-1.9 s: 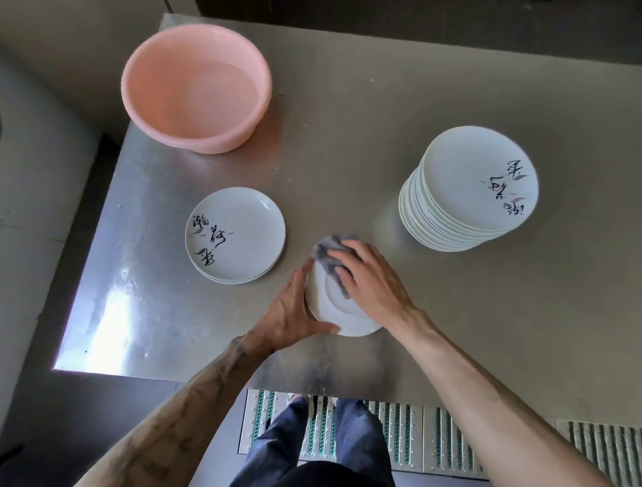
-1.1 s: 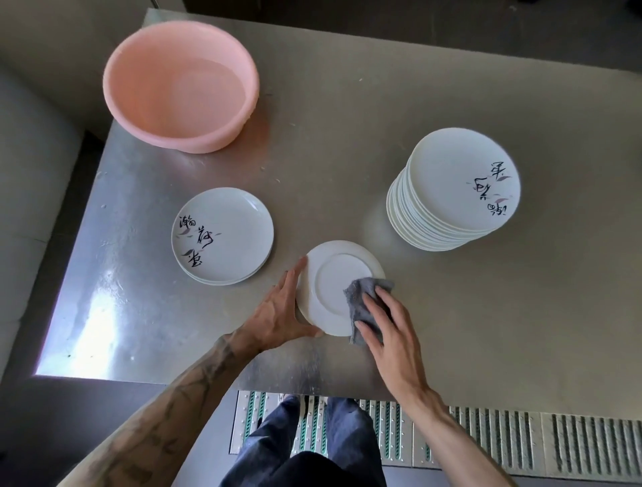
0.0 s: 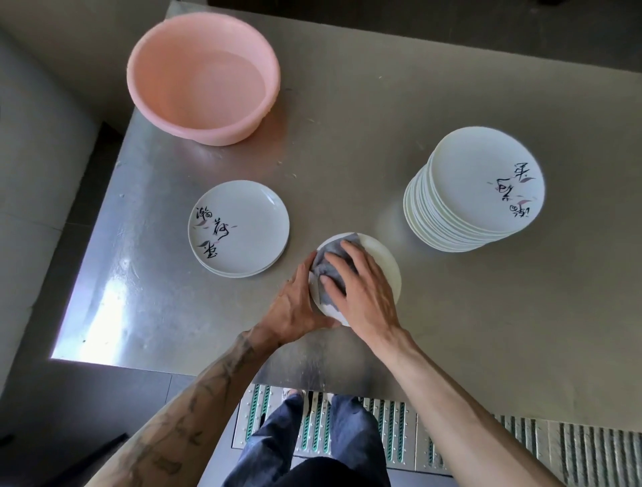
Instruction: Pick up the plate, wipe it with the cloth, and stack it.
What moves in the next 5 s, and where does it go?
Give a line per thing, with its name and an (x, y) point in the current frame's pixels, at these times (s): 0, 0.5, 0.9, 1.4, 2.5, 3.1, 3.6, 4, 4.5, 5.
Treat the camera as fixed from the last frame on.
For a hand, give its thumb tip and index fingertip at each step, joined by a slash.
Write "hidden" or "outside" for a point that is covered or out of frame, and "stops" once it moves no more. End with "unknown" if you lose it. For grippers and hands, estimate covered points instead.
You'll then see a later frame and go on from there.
grey cloth: (333, 265) (347, 259) (344, 259) (363, 257) (391, 302) (346, 259) (389, 299) (398, 299) (398, 289) (405, 282)
white plate with calligraphy: (355, 279) (358, 283) (362, 286) (364, 286) (365, 284) (365, 285) (360, 285) (363, 266) (429, 157) (501, 169)
left hand: (346, 325)/(319, 252) (342, 327)/(318, 257) (346, 328)/(322, 256) (347, 329)/(320, 257) (350, 331)/(322, 263) (352, 329)/(324, 271) (343, 318)/(322, 259) (343, 279)/(336, 264) (390, 182)/(391, 176) (467, 166)/(462, 167)
right hand: (328, 276)/(334, 256) (343, 270)/(342, 250) (343, 274)/(339, 253) (362, 268)/(363, 244) (382, 315)/(397, 290) (338, 272)/(336, 251) (394, 309)/(393, 290) (410, 307)/(406, 290) (410, 296)/(406, 281) (419, 289)/(413, 272)

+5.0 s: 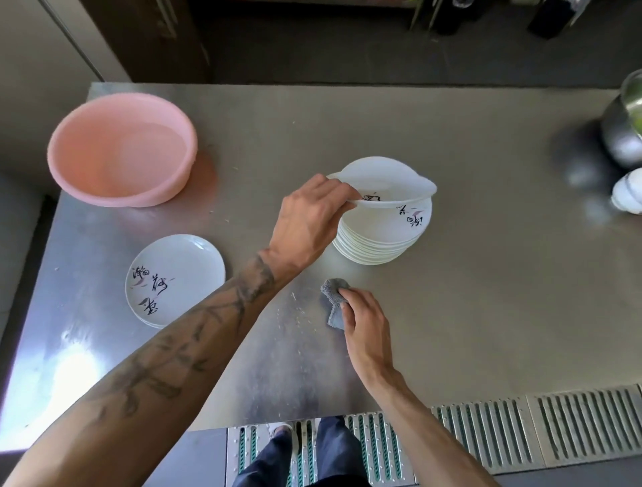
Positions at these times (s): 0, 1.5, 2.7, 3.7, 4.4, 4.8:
grey cloth: (335, 300) (321, 303) (314, 308) (314, 309) (291, 326) (319, 321)
white plate with calligraphy: (175, 279) (177, 278) (300, 320) stops
left hand: (348, 196)/(347, 196) (162, 280)/(140, 259) (286, 329)/(273, 282) (288, 357)/(265, 286) stops
right hand: (347, 304)/(341, 289) (332, 307)/(325, 294) (318, 318)/(318, 300) (311, 327)/(313, 304) (288, 351)/(277, 332) (318, 343)/(319, 321)

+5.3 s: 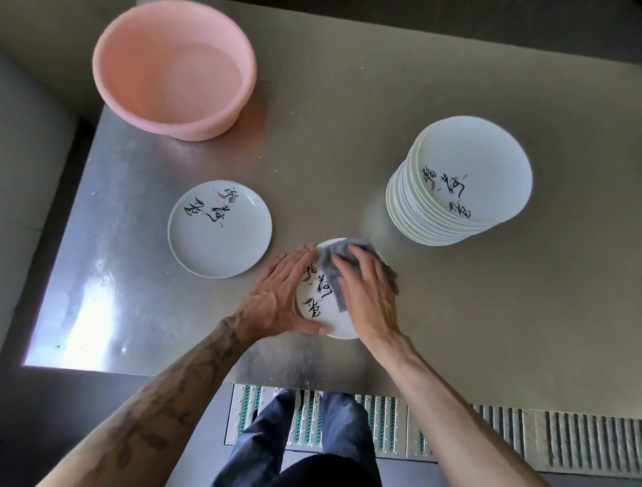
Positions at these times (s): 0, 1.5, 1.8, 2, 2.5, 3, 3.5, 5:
grey cloth: (351, 267) (371, 250) (344, 244) (317, 249) (351, 243) (368, 285) (321, 260) (377, 280)
white plate with calligraphy: (344, 288) (337, 262) (334, 276) (335, 279) (339, 276) (339, 274) (339, 271) (344, 279)
left hand: (331, 330)/(311, 248) (320, 257)/(313, 249) (323, 320)/(294, 238) (319, 322)/(304, 245) (322, 319)/(300, 241) (318, 318)/(299, 243) (323, 314)/(303, 243) (326, 321)/(306, 249)
right hand: (343, 282)/(339, 257) (387, 253)/(381, 242) (349, 248)/(343, 235) (310, 263)/(303, 246) (349, 256)/(351, 235) (360, 306)/(369, 281) (310, 273)/(319, 248) (369, 292)/(381, 268)

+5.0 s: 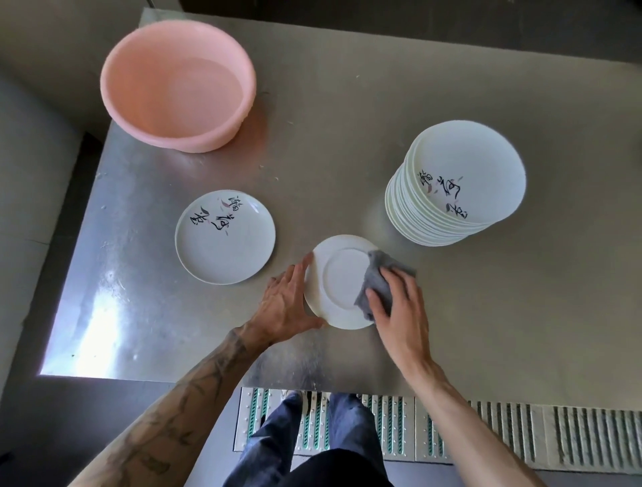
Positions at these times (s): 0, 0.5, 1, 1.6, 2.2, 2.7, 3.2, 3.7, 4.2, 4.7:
grey cloth: (379, 281) (357, 258) (378, 285) (349, 292) (385, 296) (377, 293) (378, 293) (384, 289) stops
white plate with calligraphy: (347, 281) (346, 279) (348, 281) (349, 280) (343, 266) (344, 212) (429, 147) (465, 174) (461, 173) (468, 171)
left hand: (331, 323)/(308, 254) (333, 321)/(307, 254) (335, 323)/(309, 255) (333, 324)/(308, 256) (320, 290)/(320, 252) (306, 228)/(335, 203) (370, 158)/(409, 151) (428, 183)/(447, 194) (427, 212)/(427, 196) (440, 217)/(435, 157)
right hand: (371, 293)/(383, 269) (350, 271)/(350, 250) (369, 300)/(378, 278) (344, 310)/(345, 294) (393, 309)/(389, 293) (386, 304)/(381, 288) (389, 306)/(385, 290) (393, 302)/(389, 287) stops

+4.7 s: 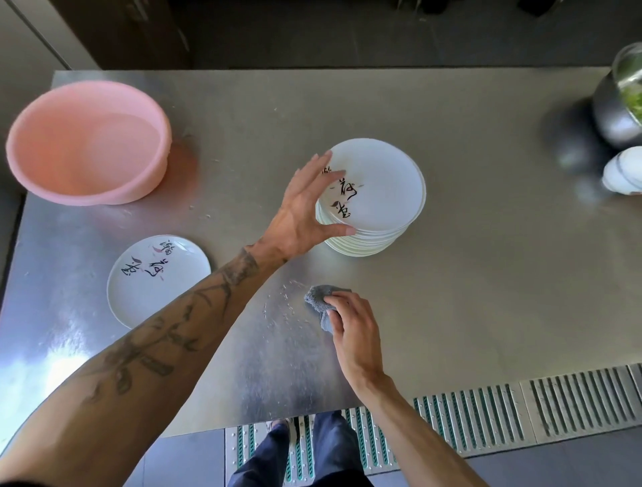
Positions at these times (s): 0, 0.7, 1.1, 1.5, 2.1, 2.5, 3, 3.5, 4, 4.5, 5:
grey cloth: (323, 304) (308, 298) (287, 301) (283, 298) (301, 289) (330, 311) (310, 301) (291, 327) (300, 304) (311, 298) (291, 303)
white plate with calligraphy: (159, 281) (159, 281) (172, 284) (218, 292) (272, 305) (319, 325) (307, 319) (309, 320) (307, 318) (305, 313) (305, 311)
left hand: (353, 232)/(339, 177) (212, 249)/(201, 225) (182, 299)/(137, 262) (211, 286)/(176, 275) (243, 277)/(235, 275) (290, 301)/(289, 299) (292, 347)/(271, 284) (292, 365)/(276, 289) (296, 362)/(274, 288) (294, 357)/(270, 284) (297, 355)/(270, 282)
right hand: (333, 314)/(326, 300) (322, 308)/(313, 293) (300, 308)/(291, 296) (296, 306)/(287, 292) (315, 298)/(307, 282) (337, 322)/(332, 306) (313, 316)/(310, 294) (292, 345)/(281, 325) (302, 323)/(295, 300) (316, 314)/(313, 291) (288, 326)/(283, 300)

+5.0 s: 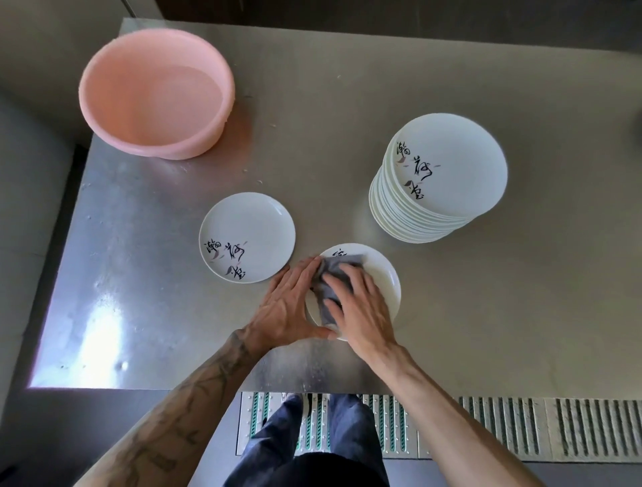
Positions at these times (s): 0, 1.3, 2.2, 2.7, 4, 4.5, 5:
grey cloth: (335, 281) (341, 274) (349, 265) (364, 306) (379, 272) (327, 267) (362, 264)
left hand: (339, 333)/(317, 257) (337, 335)/(316, 257) (338, 333)/(316, 257) (336, 334)/(313, 257) (325, 280)/(318, 258) (326, 341)/(307, 262) (328, 338)/(306, 259)
right hand: (330, 304)/(328, 277) (338, 296)/(340, 269) (343, 284)/(338, 260) (361, 326)/(363, 304) (390, 276)/(387, 263) (329, 287)/(324, 264) (358, 276)/(359, 252)

